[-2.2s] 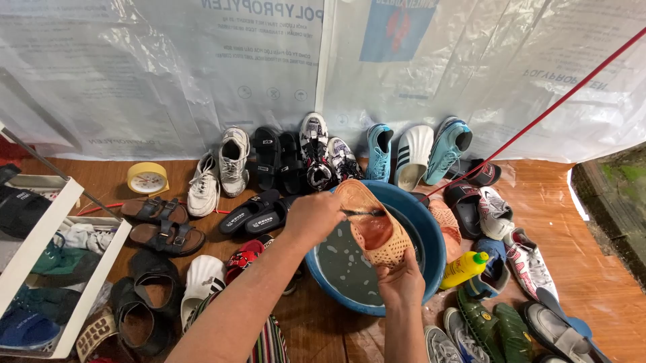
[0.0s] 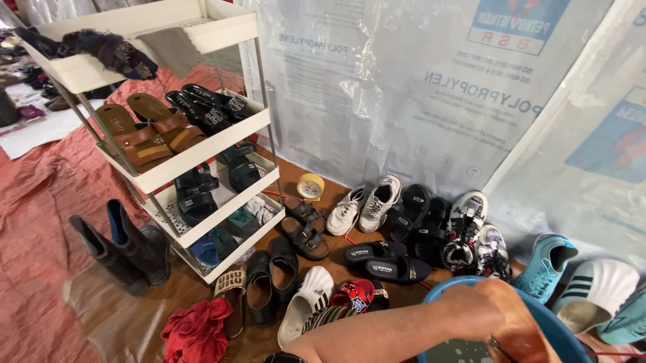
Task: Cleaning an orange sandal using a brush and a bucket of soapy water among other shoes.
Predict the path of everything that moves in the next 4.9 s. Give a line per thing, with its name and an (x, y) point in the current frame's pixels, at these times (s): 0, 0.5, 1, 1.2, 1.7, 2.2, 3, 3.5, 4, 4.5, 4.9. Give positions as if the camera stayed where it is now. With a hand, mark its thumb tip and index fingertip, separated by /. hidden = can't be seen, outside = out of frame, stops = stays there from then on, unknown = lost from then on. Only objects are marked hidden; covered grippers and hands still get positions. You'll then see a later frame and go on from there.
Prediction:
orange perforated sandal: hidden hidden (501, 349) outside (531, 360) outside (484, 336) (497, 341) (471, 328) (482, 323) (486, 321)
black toothbrush: (499, 347) (486, 356) (479, 357) (492, 343) (494, 321) (500, 300) (511, 321) outside outside (513, 355) outside
left hand: (480, 334)/(476, 331) (510, 331)/(492, 319) (486, 339)/(470, 335) (470, 326)/(466, 318) (470, 313)/(459, 306) (479, 313)/(471, 290) (480, 319)/(477, 309) (490, 328)/(485, 325) (468, 308)/(464, 304) (466, 308)/(463, 302) (469, 299)/(459, 293)

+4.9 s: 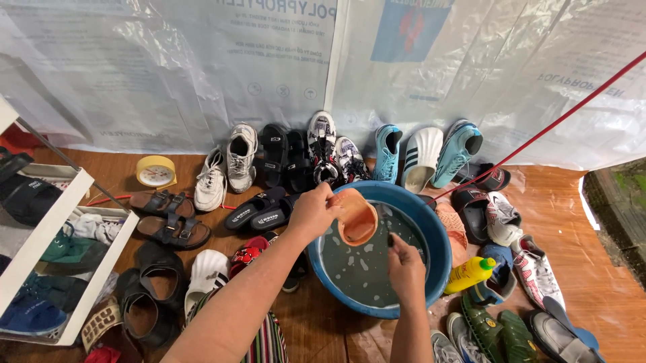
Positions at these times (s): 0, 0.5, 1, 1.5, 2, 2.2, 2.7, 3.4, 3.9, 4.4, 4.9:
orange perforated sandal: (354, 216) (351, 198) (340, 197) (332, 200) (357, 210) (354, 206) (350, 198) (373, 220) (376, 221) (377, 217) (376, 212)
black toothbrush: (391, 240) (389, 242) (395, 245) (398, 261) (355, 219) (339, 219) (352, 226) (375, 244) (379, 243) (376, 245) (372, 244)
left hand: (336, 205)/(328, 205) (315, 179)/(311, 182) (311, 180)/(304, 184) (307, 188)/(305, 185) (331, 209)/(329, 203) (334, 207)/(327, 200) (329, 205)/(325, 198) (357, 231)/(351, 222) (361, 234)/(354, 225) (352, 228)/(350, 219) (356, 224)/(349, 217)
right hand: (392, 250)/(391, 233) (395, 259)/(392, 242) (401, 261)/(401, 250) (403, 271)/(400, 260) (355, 254)/(355, 230) (344, 256)/(344, 229) (348, 254)/(351, 237) (379, 240)/(387, 234) (381, 240)/(389, 236) (374, 245)/(379, 238) (371, 244)/(377, 238)

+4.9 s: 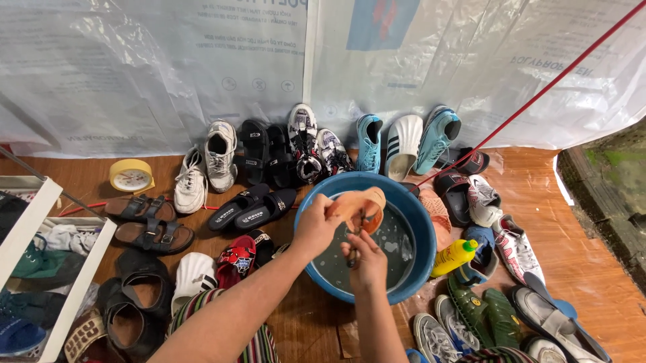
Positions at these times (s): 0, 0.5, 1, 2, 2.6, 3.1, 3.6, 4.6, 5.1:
orange perforated sandal: (358, 207) (337, 189) (328, 196) (320, 189) (325, 199) (338, 209) (369, 237) (402, 243) (412, 241)
black toothbrush: (356, 238) (394, 201) (368, 238) (367, 237) (390, 221) (376, 214) (402, 224) (440, 238) (445, 242)
left hand: (339, 219)/(332, 213) (301, 181)/(296, 178) (286, 170)/(285, 168) (275, 168)/(273, 166) (288, 176)/(286, 175) (317, 197)/(316, 188) (347, 217)/(352, 193) (334, 250)/(331, 251) (348, 257)/(341, 244)
right hand: (355, 238)/(361, 232) (388, 237)/(395, 218) (376, 252)/(369, 231) (382, 256)/(375, 236) (395, 251)/(395, 231) (374, 245)/(379, 221) (386, 247)/(384, 248) (417, 254)/(414, 257) (422, 252)/(419, 253)

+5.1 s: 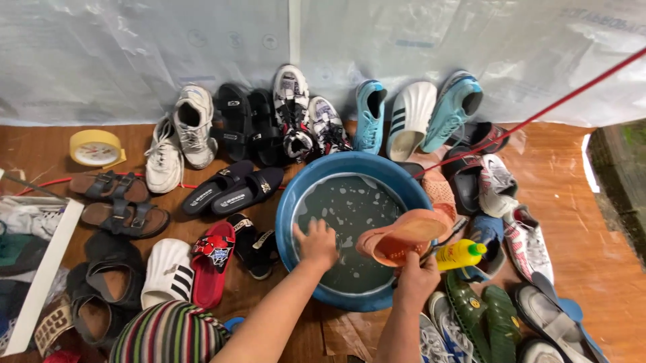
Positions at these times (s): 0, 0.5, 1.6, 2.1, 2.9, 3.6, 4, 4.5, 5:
orange perforated sandal: (404, 238) (376, 231) (356, 235) (338, 223) (359, 223) (392, 270) (379, 249) (346, 221) (349, 213)
black toothbrush: (442, 242) (417, 240) (363, 210) (371, 213) (409, 214) (384, 209) (380, 199) (371, 218) (395, 212)
left hand: (334, 249)/(327, 235) (389, 261)/(392, 244) (353, 227)/(346, 227) (350, 245)/(342, 233) (363, 268)/(368, 247) (381, 315)/(394, 259) (391, 296)/(380, 259) (345, 256)/(343, 241) (339, 253)/(333, 233)
right hand: (415, 252)/(412, 252) (393, 252)/(399, 247) (389, 237)/(376, 210) (404, 243)/(391, 216) (428, 244)/(419, 221) (408, 237)/(413, 217) (404, 226)/(414, 221) (386, 235)/(380, 219) (416, 236)/(407, 222)

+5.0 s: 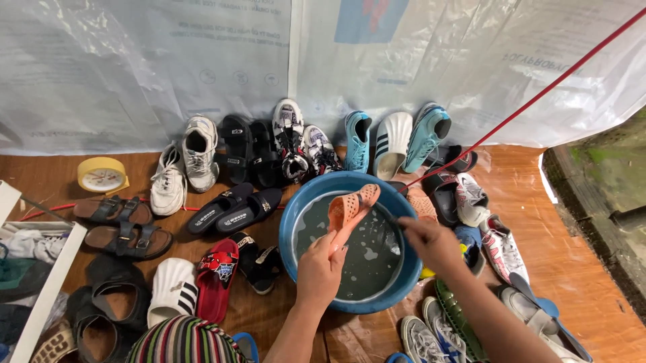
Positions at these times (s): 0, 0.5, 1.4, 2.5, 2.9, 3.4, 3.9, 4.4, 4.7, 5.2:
orange perforated sandal: (349, 215) (349, 215) (373, 248) (342, 251) (336, 246) (336, 224) (331, 231) (333, 237) (344, 241) (359, 237)
black toothbrush: (389, 216) (385, 213) (373, 214) (357, 227) (368, 221) (375, 215) (364, 236) (366, 230) (373, 215) (402, 198)
left hand: (341, 251)/(335, 234) (339, 251)/(333, 233) (375, 287)/(378, 260) (301, 240)/(347, 211) (308, 240)/(345, 215) (350, 250)/(347, 253) (352, 257)/(350, 249) (352, 265)/(350, 262) (357, 272)/(358, 268) (368, 264)/(361, 242)
right hand: (407, 237)/(399, 225) (406, 234)/(397, 222) (396, 234)/(402, 230) (384, 246)/(373, 234) (395, 239)/(386, 228) (398, 236)/(390, 226) (391, 247)/(381, 237) (391, 248)/(379, 238) (391, 235)/(391, 223) (396, 226)/(395, 231)

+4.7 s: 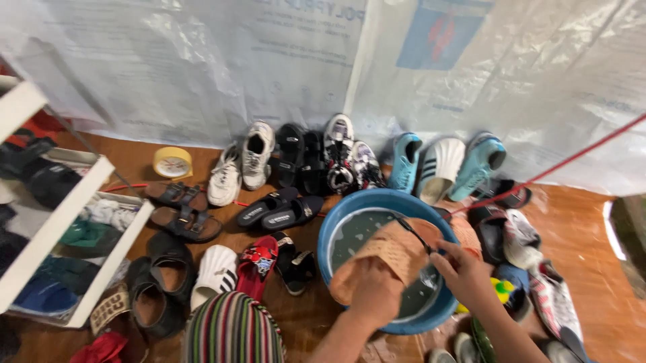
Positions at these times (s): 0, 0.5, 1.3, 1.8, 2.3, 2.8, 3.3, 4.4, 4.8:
orange perforated sandal: (386, 258) (402, 256) (371, 250) (366, 247) (371, 248) (367, 249) (365, 249) (366, 245) (362, 242)
black toothbrush: (419, 237) (451, 225) (407, 240) (387, 253) (407, 242) (408, 239) (413, 241) (433, 232) (427, 245)
left hand: (396, 291)/(397, 287) (410, 283)/(404, 262) (374, 256)/(378, 243) (386, 263)/(391, 255) (390, 269)/(394, 261) (388, 269)/(390, 263) (386, 267)/(387, 259) (382, 265)/(388, 255) (377, 263)/(384, 256)
right hand: (435, 260)/(437, 248) (442, 251)/(439, 257) (427, 272)/(418, 254) (415, 279)/(406, 259) (427, 268)/(418, 250) (427, 267)/(420, 249) (430, 269)/(422, 253) (445, 261)/(443, 244) (446, 276)/(437, 266)

